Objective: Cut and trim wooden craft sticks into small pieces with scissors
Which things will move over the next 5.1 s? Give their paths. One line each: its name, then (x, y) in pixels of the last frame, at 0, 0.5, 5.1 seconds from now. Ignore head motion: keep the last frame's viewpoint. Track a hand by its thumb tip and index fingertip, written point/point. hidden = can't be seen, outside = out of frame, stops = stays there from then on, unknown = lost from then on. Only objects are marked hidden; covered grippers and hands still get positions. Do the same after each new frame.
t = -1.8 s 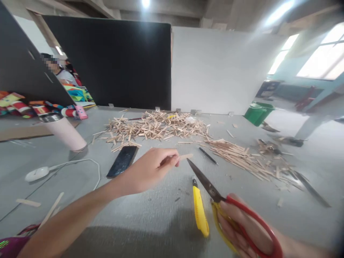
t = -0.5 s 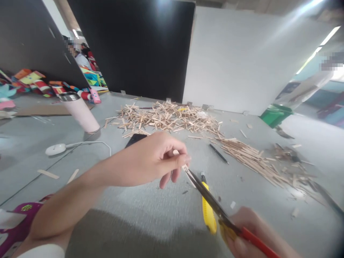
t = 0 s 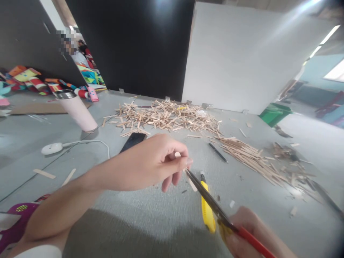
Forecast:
left hand: (192, 163)/(183, 179) (188, 165)/(179, 179) (170, 165)/(175, 172)

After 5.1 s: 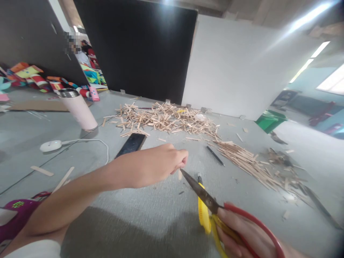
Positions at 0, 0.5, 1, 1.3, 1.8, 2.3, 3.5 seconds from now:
red and yellow handled scissors: (216, 209) (215, 217) (214, 224) (212, 222) (212, 224) (211, 218) (216, 218)
flat wooden craft stick: (180, 171) (177, 175) (172, 184) (167, 189) (164, 193) hidden (173, 184)
left hand: (170, 165)/(174, 172) (183, 166)/(176, 178) (176, 176)/(172, 188) (178, 179)/(170, 192) (179, 186)/(165, 194) (182, 177)/(169, 185) (185, 175)/(171, 183)

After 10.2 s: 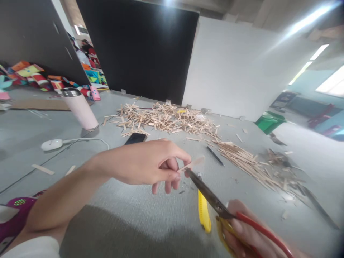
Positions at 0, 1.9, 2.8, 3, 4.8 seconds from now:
flat wooden craft stick: (191, 165) (194, 158) (195, 156) (195, 157) (198, 148)
left hand: (184, 178)/(181, 183) (193, 173)/(191, 169) (198, 172)/(194, 168) (195, 171)/(193, 169) (192, 161)/(197, 161)

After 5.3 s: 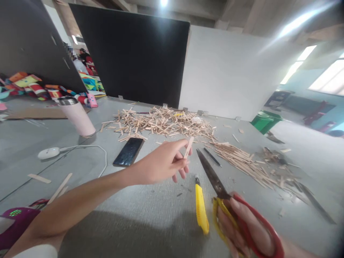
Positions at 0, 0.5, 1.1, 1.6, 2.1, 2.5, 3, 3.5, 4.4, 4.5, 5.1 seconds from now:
red and yellow handled scissors: (223, 195) (220, 207) (221, 208) (219, 208) (219, 208) (219, 206) (215, 204) (214, 191) (214, 201) stops
flat wooden craft stick: (188, 149) (190, 153) (191, 155) (189, 155) (188, 155) (188, 156) (185, 159) (185, 151) (189, 151) stops
left hand: (191, 159)/(189, 159) (198, 168)/(194, 164) (201, 171)/(197, 165) (195, 171)/(193, 166) (194, 171)/(193, 167) (192, 172)/(189, 169) (184, 172)/(183, 171) (186, 160)/(187, 159) (197, 165)/(194, 163) stops
right hand: (225, 192)/(233, 236) (221, 211)/(225, 238) (222, 212)/(238, 243) (224, 215)/(226, 241) (219, 213)/(230, 247) (217, 211)/(239, 249) (208, 206)/(230, 241) (211, 188)/(227, 231) (210, 202)/(230, 251) (208, 204)/(229, 250) (206, 203)/(231, 248)

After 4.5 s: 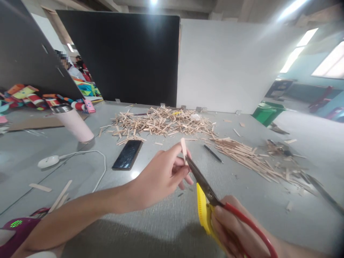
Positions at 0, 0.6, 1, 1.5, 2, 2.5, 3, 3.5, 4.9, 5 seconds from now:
flat wooden craft stick: (184, 151) (184, 152) (185, 152) (185, 153) (182, 154) (182, 154) (183, 151) (183, 152) (180, 161) (181, 161)
left hand: (194, 165)/(190, 163) (193, 166)/(189, 163) (192, 167)/(190, 165) (190, 169)/(189, 167) (183, 168)/(182, 169) (185, 166)/(181, 168) (190, 164)/(187, 165) (189, 166)/(183, 170) (179, 176)/(169, 185) (179, 175)/(172, 183)
right hand: (208, 205)/(233, 253) (205, 204)/(234, 250) (206, 201)/(234, 245) (207, 207)/outside (218, 193)/(239, 243) (219, 196)/(228, 244) (217, 195)/(233, 241) (217, 193)/(230, 237) (210, 197)/(231, 235) (210, 197)/(231, 235)

